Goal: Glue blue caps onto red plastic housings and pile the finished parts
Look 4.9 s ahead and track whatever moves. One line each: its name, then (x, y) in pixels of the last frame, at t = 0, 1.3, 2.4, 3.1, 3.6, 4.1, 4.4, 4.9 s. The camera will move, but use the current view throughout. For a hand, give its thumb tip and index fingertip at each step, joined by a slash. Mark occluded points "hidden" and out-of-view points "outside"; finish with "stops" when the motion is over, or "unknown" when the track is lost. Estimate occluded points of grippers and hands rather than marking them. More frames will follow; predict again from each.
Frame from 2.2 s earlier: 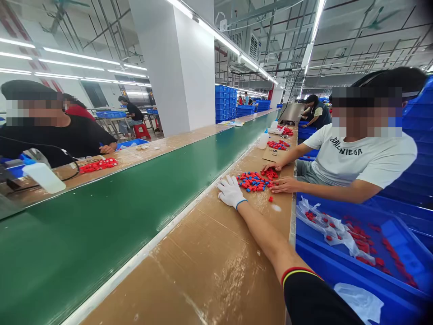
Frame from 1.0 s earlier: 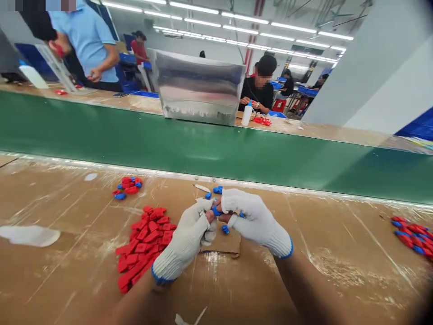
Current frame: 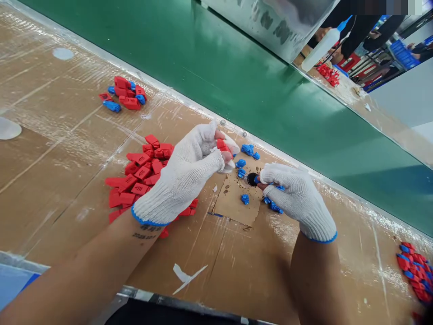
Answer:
blue cap: (257, 180) (268, 176) (280, 191) hidden (329, 218) stops
red plastic housing: (223, 146) (230, 156) (259, 189) outside (336, 219) stops
blue cap: hidden hidden hidden hidden hidden (285, 182) (304, 181) (258, 201)
red plastic housing: hidden hidden hidden hidden hidden (205, 183) (220, 173) (235, 196)
left hand: (234, 153)/(222, 142) (237, 160)/(225, 156) (258, 172)/(247, 202) (202, 167)/(204, 162) (186, 198)/(192, 199) (201, 188)/(205, 191) (228, 173)/(224, 177) (260, 196)/(245, 208)
right hand: (271, 186)/(267, 193) (274, 182)/(276, 188) (266, 194)/(270, 204) outside (335, 197)/(334, 197) (287, 192)/(289, 191) (303, 188)/(300, 186) (265, 205)/(274, 229)

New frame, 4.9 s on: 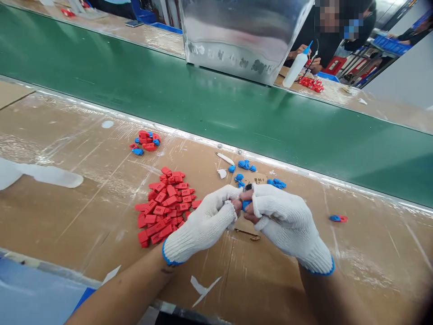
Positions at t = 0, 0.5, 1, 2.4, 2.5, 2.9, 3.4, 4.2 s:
blue cap: (245, 205) (253, 188) (255, 187) (246, 203) (246, 205) (299, 226) hidden hidden
red plastic housing: (229, 204) (214, 186) (221, 180) (238, 204) (239, 206) (279, 224) hidden hidden
pile of red plastic housings: (166, 208) (166, 208) (166, 208) (166, 208) (166, 208) (166, 208) (166, 208) (195, 180)
left hand: (246, 201)/(240, 214) (219, 178)/(224, 175) (231, 187)/(220, 176) (242, 212)/(234, 205) (238, 212)/(231, 213) (255, 218)/(244, 220) (165, 249)/(167, 215) (193, 199)/(194, 176)
right hand: (252, 208)/(258, 225) (263, 191)/(261, 194) (263, 190)/(265, 192) (246, 206)/(253, 221) (248, 207)/(255, 225) (307, 241)/(287, 228) (369, 168)/(357, 169) (317, 205)/(316, 204)

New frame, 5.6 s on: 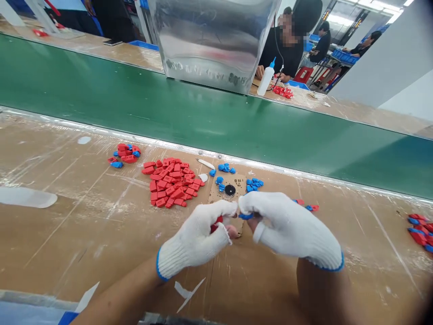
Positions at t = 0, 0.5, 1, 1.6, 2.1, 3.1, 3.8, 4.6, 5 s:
blue cap: (246, 216) (218, 200) (232, 188) (234, 187) (233, 188) (238, 182) (222, 196) hidden hidden
red plastic housing: (216, 223) (210, 204) (188, 182) (187, 176) (190, 180) (199, 184) (212, 201) hidden hidden
left hand: (229, 223)/(230, 227) (217, 194)/(212, 210) (188, 175)/(183, 171) (191, 174)/(187, 169) (195, 177)/(187, 176) (203, 181)/(195, 181) (208, 191)/(215, 207) unknown
right hand: (258, 220)/(254, 222) (223, 198)/(225, 209) (236, 187)/(242, 193) (237, 186)/(244, 191) (239, 187)/(241, 186) (241, 183)/(251, 181) (225, 195)/(228, 195) unknown

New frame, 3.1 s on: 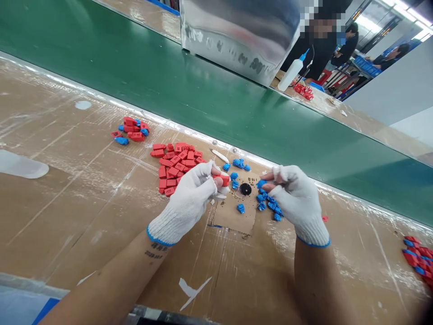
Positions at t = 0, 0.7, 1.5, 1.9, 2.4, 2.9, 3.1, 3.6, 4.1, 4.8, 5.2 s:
blue cap: (262, 184) (254, 201) hidden hidden (309, 211) hidden hidden hidden hidden hidden hidden
red plastic housing: (224, 181) (240, 204) hidden hidden hidden hidden hidden hidden hidden hidden hidden
blue cap: hidden hidden hidden hidden hidden (280, 200) (277, 199) (266, 185) (248, 189) (249, 188) (252, 186)
red plastic housing: hidden hidden hidden hidden hidden (178, 173) (181, 160) (217, 183) (217, 175) stops
left hand: (231, 179)/(218, 177) (241, 193)/(240, 210) unknown
right hand: (265, 186)/(278, 186) (256, 199)/(263, 201) unknown

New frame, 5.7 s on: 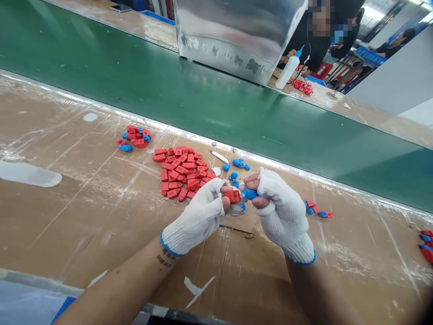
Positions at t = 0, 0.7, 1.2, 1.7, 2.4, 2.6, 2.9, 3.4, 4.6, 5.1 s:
blue cap: (250, 193) (242, 208) (381, 196) hidden hidden hidden hidden (312, 191) stops
red plastic housing: (233, 196) (231, 208) (367, 195) (340, 196) (321, 196) stops
blue cap: hidden hidden hidden hidden hidden (275, 182) (283, 183) (258, 186) (250, 187) (248, 188)
left hand: (235, 196)/(226, 193) (240, 213)/(222, 206) (211, 181)/(210, 173) (207, 184)/(217, 172) (210, 183)/(218, 175) (209, 180)/(210, 176) (211, 180)/(210, 176) (216, 186)/(221, 181) (214, 181)/(216, 180) (214, 182)/(216, 177)
right hand: (254, 197)/(244, 192) (241, 215)/(239, 217) (384, 182)/(369, 190) (325, 178)/(325, 181) (291, 187)/(286, 187) (281, 186)/(280, 187) (289, 190)/(287, 188) (263, 188)/(259, 191) (255, 186)/(251, 192) (252, 185)/(252, 193)

